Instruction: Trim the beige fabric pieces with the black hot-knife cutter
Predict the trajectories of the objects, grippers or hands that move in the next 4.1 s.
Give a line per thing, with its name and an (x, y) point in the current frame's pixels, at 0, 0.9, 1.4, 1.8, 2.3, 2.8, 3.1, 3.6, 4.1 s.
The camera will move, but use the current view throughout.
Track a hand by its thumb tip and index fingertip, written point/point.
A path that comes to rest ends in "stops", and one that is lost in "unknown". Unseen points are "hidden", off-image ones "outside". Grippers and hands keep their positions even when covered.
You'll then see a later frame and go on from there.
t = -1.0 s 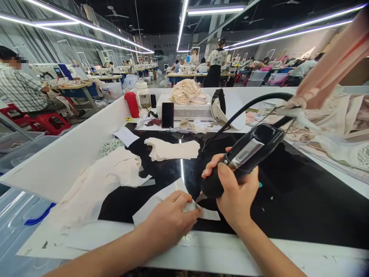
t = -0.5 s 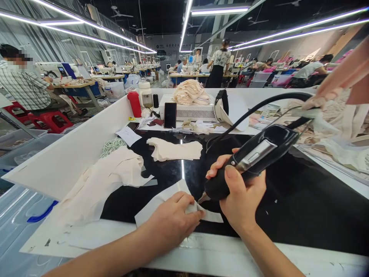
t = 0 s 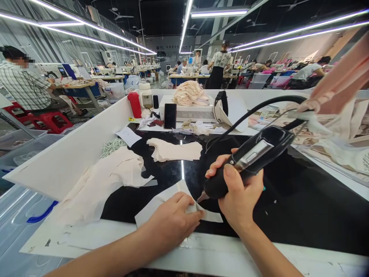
black hot-knife cutter: (249, 161) (255, 141) (298, 137) stops
beige fabric piece: (174, 198) (188, 208) (169, 203) (168, 185) (177, 148) (177, 153) stops
left hand: (198, 217)/(203, 215) (194, 198)/(193, 199) (185, 171)/(186, 173) (170, 155)/(171, 150) (163, 136)/(166, 133) (159, 149)/(163, 145) (162, 149)/(165, 144) (163, 148)/(166, 145) (141, 146)/(141, 147)
right hand: (221, 162)/(231, 157) (233, 156)/(245, 149) unknown

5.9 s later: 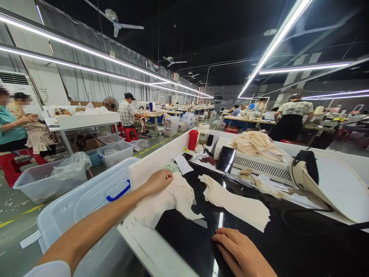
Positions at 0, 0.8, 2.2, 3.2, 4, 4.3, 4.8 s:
beige fabric piece: (164, 197) (175, 198) (202, 239) (220, 250) (206, 253) (207, 246) (205, 246)
left hand: (176, 180)/(173, 178) (188, 184)/(184, 187) (214, 213)/(194, 219) outside/(233, 273) (189, 236)/(180, 242) (221, 269)/outside outside
right hand: (220, 243)/(211, 241) (220, 225)/(217, 212) (202, 270)/(213, 268) (259, 246)/(239, 231) (240, 258)/(224, 251) (238, 256)/(225, 251) (243, 256)/(226, 248)

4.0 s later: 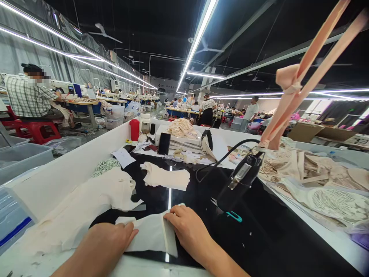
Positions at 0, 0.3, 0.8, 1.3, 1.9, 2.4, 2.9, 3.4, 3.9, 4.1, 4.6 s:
black hot-knife cutter: (240, 178) (240, 178) (240, 178) (240, 178) (243, 178) (233, 184) (230, 197) (221, 203) (213, 202) stops
beige fabric piece: (151, 232) (151, 227) (149, 228) (153, 225) (160, 223) (162, 222) (162, 224) (160, 222) (160, 221) stops
left hand: (134, 228)/(125, 240) (161, 239)/(164, 242) (169, 254)/(171, 240) (169, 261)/(173, 242) (174, 261)/(178, 245) (183, 260)/(175, 250) (178, 246)/(172, 258) (180, 246)/(173, 257) (181, 246)/(174, 257) (181, 243)/(177, 250) (180, 243)/(180, 252)
right hand: (175, 219)/(165, 221) (174, 219)/(166, 220) (177, 217)/(167, 218) (192, 217)/(178, 215) (231, 185)/(243, 170) (214, 181)/(228, 173) (213, 198)/(224, 185) (209, 207)/(221, 189) (204, 207)/(216, 190) stops

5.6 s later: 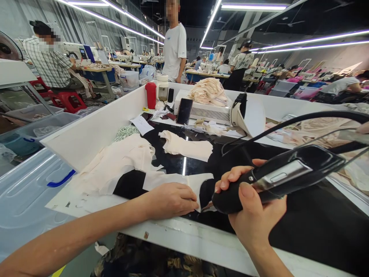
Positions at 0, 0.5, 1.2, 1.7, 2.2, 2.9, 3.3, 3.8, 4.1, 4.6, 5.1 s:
black hot-knife cutter: (278, 178) (276, 175) (271, 176) (291, 175) (281, 160) (277, 159) (277, 160) (284, 163) (280, 164) (284, 168) (288, 168)
beige fabric piece: (178, 182) (178, 183) (178, 183) (175, 190) (171, 191) stops
left hand: (198, 208)/(197, 210) (198, 208)/(197, 211) (197, 208)/(197, 210) (193, 221)/(192, 218) (207, 205)/(208, 198) (205, 204)/(204, 198) (205, 203)/(206, 197) (205, 203)/(205, 197) (205, 203)/(206, 197) (200, 199)/(198, 202) (197, 198)/(199, 202)
right hand: (238, 178)/(255, 163) (237, 176)/(254, 163) (232, 173)/(250, 162) (247, 169)/(265, 160) (252, 153)/(267, 151) (248, 152)/(263, 151) (247, 154)/(262, 152) (251, 156)/(269, 154) (247, 160)/(264, 155) (248, 162)/(267, 158) (250, 163)/(271, 159)

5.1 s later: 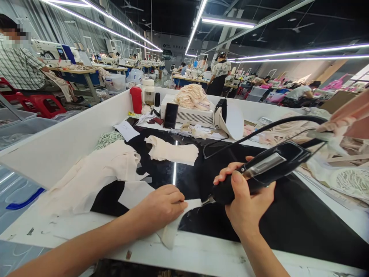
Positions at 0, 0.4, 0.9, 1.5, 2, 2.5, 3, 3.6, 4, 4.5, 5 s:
black hot-knife cutter: (259, 170) (257, 166) (259, 168) (257, 164) (253, 165) (265, 167) (260, 174) (261, 170) (257, 169) (268, 175) (265, 170)
right hand: (228, 167)/(246, 161) (226, 164)/(243, 159) (228, 165)/(246, 160) (225, 162)/(243, 158) (219, 163)/(237, 158) (228, 164)/(249, 159) (227, 168)/(247, 162) (225, 170)/(242, 163) (221, 168)/(240, 162) (229, 171)/(251, 164) (228, 170)/(252, 164)

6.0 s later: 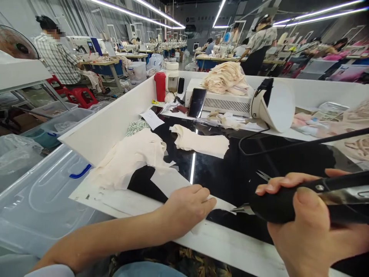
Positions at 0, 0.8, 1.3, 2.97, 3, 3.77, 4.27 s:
black hot-knife cutter: (326, 200) (336, 197) (332, 194) (304, 184) (308, 185) (315, 185) (309, 176)
beige fabric piece: (186, 191) (186, 191) (184, 187) (179, 186) (181, 186) (181, 188) (184, 190)
left hand: (201, 199)/(205, 205) (210, 206)/(209, 204) (201, 200)/(209, 203) (211, 214)/(211, 205) (212, 216)/(211, 205) (213, 218)/(211, 203) (216, 221)/(214, 207)
right hand: (284, 178)/(327, 171) (287, 177)/(332, 172) (289, 176)/(335, 172) (274, 174)/(316, 167) (272, 174)/(315, 167) (269, 173)/(311, 171) (267, 166)/(300, 157)

